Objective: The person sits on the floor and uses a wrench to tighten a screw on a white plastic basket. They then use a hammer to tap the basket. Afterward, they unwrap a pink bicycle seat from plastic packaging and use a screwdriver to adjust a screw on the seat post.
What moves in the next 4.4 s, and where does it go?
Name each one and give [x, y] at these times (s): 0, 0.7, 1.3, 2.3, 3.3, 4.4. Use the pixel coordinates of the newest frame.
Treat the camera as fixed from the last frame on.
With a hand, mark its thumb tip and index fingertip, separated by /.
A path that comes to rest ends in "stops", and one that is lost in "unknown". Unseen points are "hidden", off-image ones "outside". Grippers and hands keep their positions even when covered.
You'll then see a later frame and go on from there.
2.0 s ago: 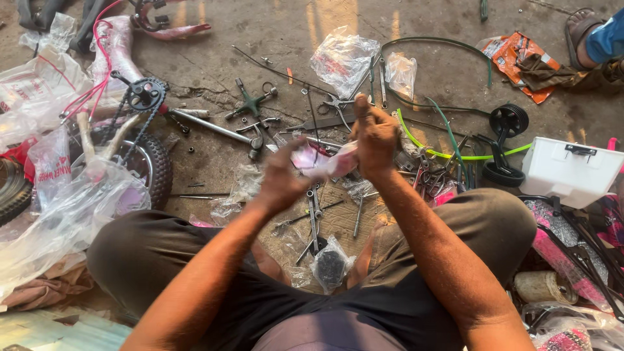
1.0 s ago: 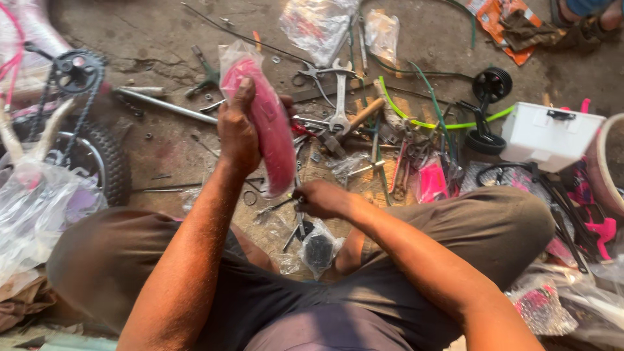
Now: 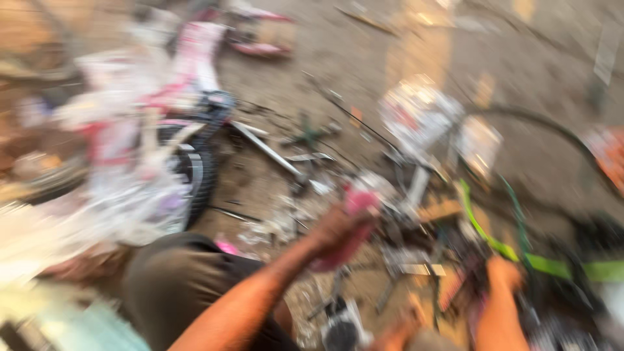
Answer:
pink mudguard in plastic wrap: [351, 224] [349, 204] [334, 209] [335, 220] [342, 225] [340, 240]
large metal scissors: hidden [490, 218] [385, 221] [382, 228] [458, 221] [470, 222]
left hand: [374, 213]/[372, 217] [367, 186]/[368, 198] [337, 176]/[356, 187] [350, 189]/[358, 187] [366, 218]/[363, 230] [373, 221]/[371, 231]
right hand: [491, 246]/[517, 262] [492, 187]/[481, 195] [387, 228]/[376, 223] [375, 232]/[379, 237] [361, 245]/[383, 243] [368, 249]/[390, 243]

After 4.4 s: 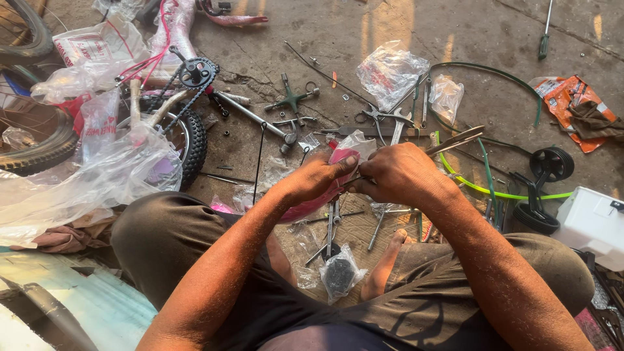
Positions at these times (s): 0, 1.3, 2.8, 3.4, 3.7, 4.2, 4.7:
pink mudguard in plastic wrap: [327, 183] [311, 170] [327, 152] [335, 156] [319, 151] [316, 149] [299, 153]
large metal scissors: [439, 148] [418, 207] [357, 207] stops
left hand: [355, 158]/[354, 175] [328, 136]/[329, 162] [359, 162]/[353, 151] [360, 160]/[352, 151] [328, 119]/[339, 135] [323, 113]/[333, 129] [302, 114]/[317, 128]
right hand: [353, 187]/[371, 181] [338, 188]/[358, 192] [343, 177]/[342, 188] [341, 177]/[342, 184] [336, 165]/[341, 155] [331, 163]/[331, 153] [314, 161]/[313, 153]

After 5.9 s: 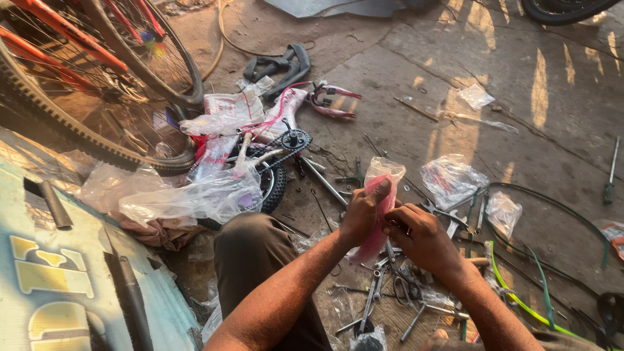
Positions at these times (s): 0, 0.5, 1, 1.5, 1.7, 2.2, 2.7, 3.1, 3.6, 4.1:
pink mudguard in plastic wrap: [376, 214] [386, 214] [393, 216] [408, 229] [415, 235] [408, 247] [491, 255] [458, 235] [544, 308] [547, 329]
left hand: [384, 179]/[395, 199] [393, 193]/[401, 209] [390, 185]/[405, 210] [412, 207]/[419, 236] [422, 225]/[416, 251] [419, 232]/[414, 229] [428, 241]/[422, 229] [414, 247]/[409, 228] [412, 246]/[401, 237] [401, 236]/[398, 228]
right hand: [385, 229]/[386, 218] [394, 242]/[394, 229] [435, 246]/[438, 234] [433, 245]/[440, 223] [428, 241]/[438, 212] [419, 246]/[427, 245] [500, 248]/[511, 258] [500, 236]/[498, 245] [493, 288]/[505, 288] [439, 254]/[449, 255]

